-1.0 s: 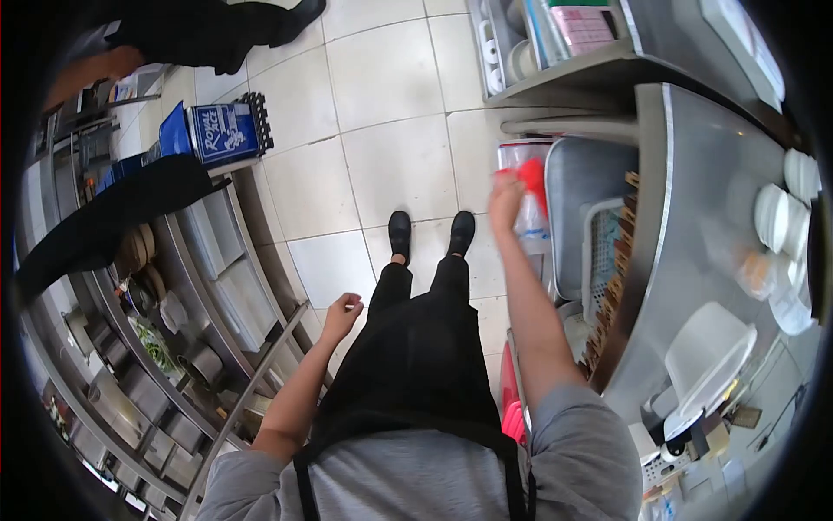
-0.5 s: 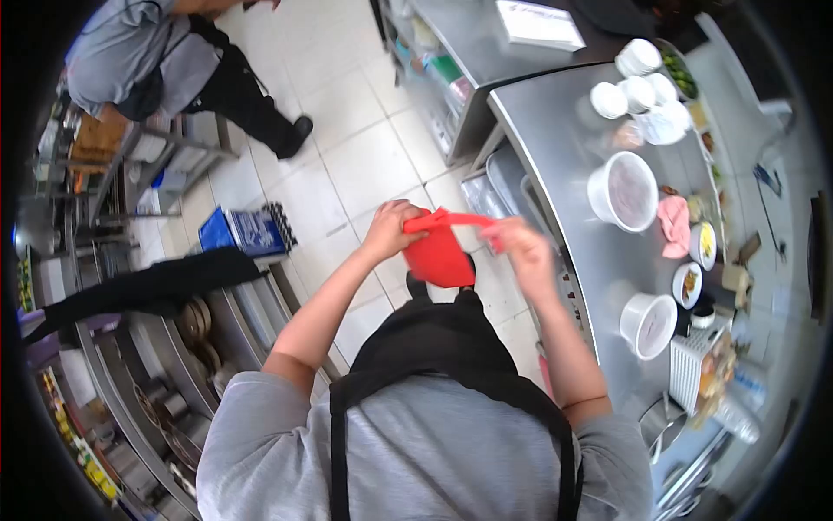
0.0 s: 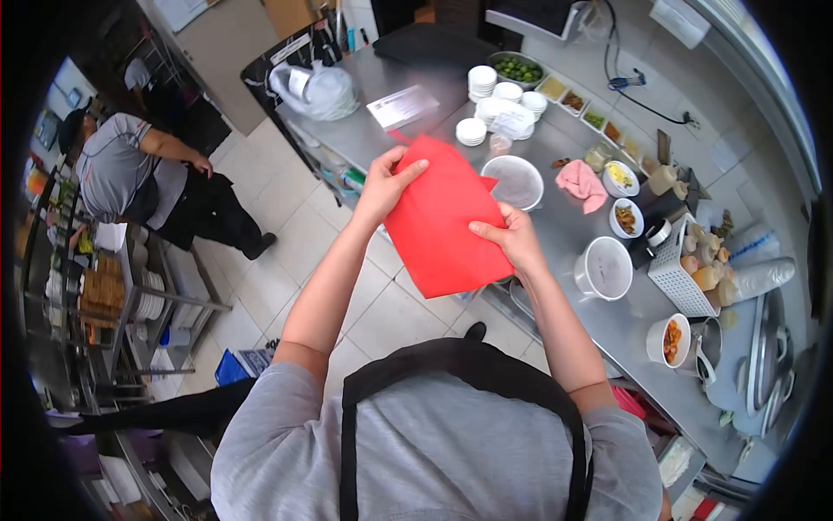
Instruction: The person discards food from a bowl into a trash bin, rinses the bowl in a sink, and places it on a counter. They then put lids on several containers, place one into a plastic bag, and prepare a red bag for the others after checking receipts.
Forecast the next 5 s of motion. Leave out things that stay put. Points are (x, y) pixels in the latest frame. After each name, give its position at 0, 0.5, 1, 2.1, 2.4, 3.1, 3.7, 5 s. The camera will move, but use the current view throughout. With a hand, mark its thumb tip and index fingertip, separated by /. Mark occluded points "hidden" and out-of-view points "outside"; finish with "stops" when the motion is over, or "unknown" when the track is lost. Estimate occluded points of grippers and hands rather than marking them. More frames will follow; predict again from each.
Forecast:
red fabric bag: (445, 219) (458, 140) (532, 146) (491, 124) (540, 168) (535, 148) (469, 149) (500, 157)
left hand: (427, 159)/(427, 157) (432, 57)/(447, 47) (500, 56)/(519, 43) (492, 61)/(499, 53) (523, 98)/(524, 85) (487, 71)/(488, 78) (498, 66)/(498, 69) (366, 135)/(363, 135)
right hand: (471, 220)/(468, 210) (543, 281)/(530, 276) (621, 119)/(622, 95) (576, 150)/(584, 133) (585, 123)/(581, 116) (621, 175)/(621, 165) (539, 168)/(537, 147) (629, 161)/(637, 148)

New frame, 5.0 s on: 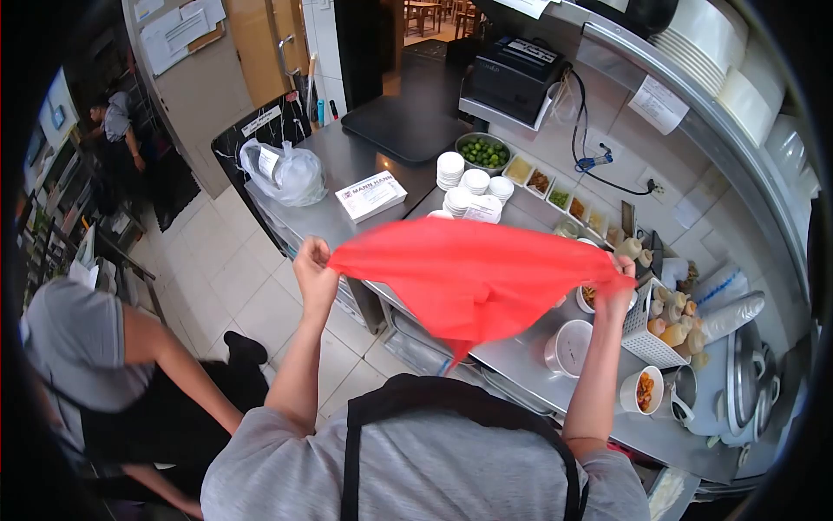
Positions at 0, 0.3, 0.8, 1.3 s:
red fabric bag: (475, 276) (437, 267) (478, 287) (459, 289)
left hand: (342, 252)/(339, 253) (346, 242)/(359, 231) (377, 287)/(364, 235) (366, 264)/(369, 254)
right hand: (598, 259)/(606, 246) (548, 274)/(539, 263) (583, 253)/(581, 234) (592, 259)/(590, 259)

